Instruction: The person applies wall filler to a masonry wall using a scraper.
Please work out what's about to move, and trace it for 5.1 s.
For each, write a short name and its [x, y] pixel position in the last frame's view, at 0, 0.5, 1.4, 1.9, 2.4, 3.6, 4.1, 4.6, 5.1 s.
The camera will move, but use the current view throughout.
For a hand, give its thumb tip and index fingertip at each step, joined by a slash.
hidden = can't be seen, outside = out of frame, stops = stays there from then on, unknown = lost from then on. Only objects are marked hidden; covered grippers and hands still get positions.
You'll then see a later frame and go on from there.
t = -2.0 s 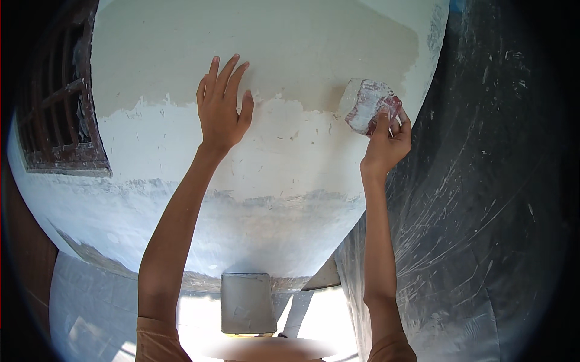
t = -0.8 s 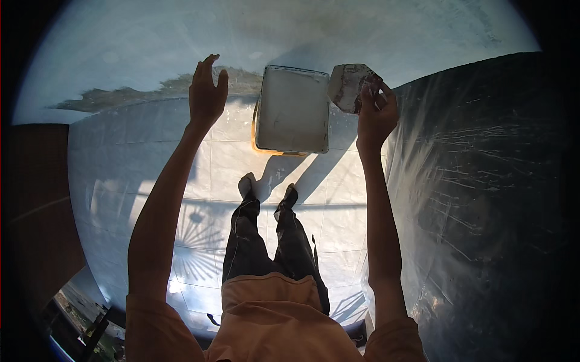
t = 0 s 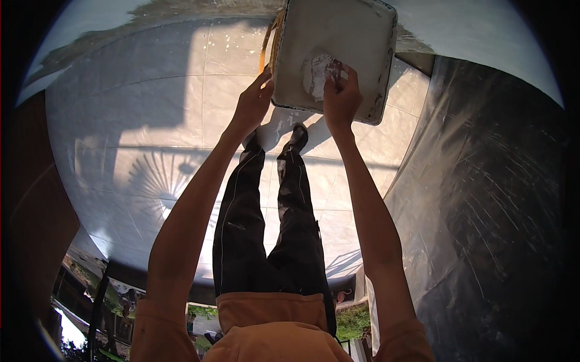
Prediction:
red filler-covered scraper: [324, 75] [320, 70] [308, 101] [309, 103] [309, 101] hidden hidden hidden hidden
right hand: [331, 78]/[342, 66] [322, 72]/[334, 60] [320, 101]/[309, 91] stops

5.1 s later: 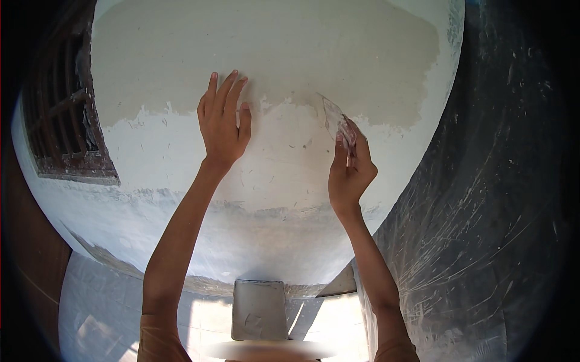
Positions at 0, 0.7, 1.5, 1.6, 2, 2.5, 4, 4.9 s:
red filler-covered scraper: [338, 124] [296, 122] [301, 141] [318, 136] [326, 116] [357, 111] [311, 119] [346, 117]
right hand: [338, 140]/[342, 121] [287, 145]/[278, 135] [302, 164]/[288, 150] [315, 161]/[302, 145] [336, 120]/[348, 103] [360, 113]/[373, 99] [321, 121]/[332, 103] [353, 122]/[361, 108]

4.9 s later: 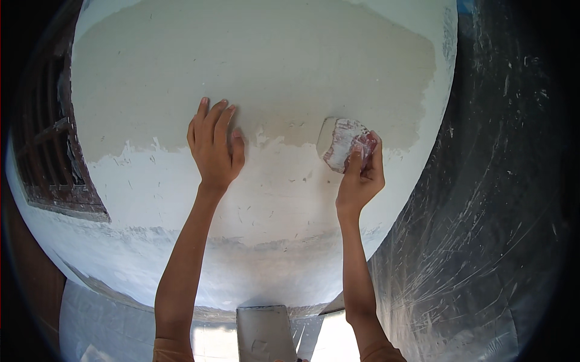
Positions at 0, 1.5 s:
red filler-covered scraper: [346, 145] [367, 126]
right hand: [354, 150]/[362, 133] [372, 130]/[382, 114]

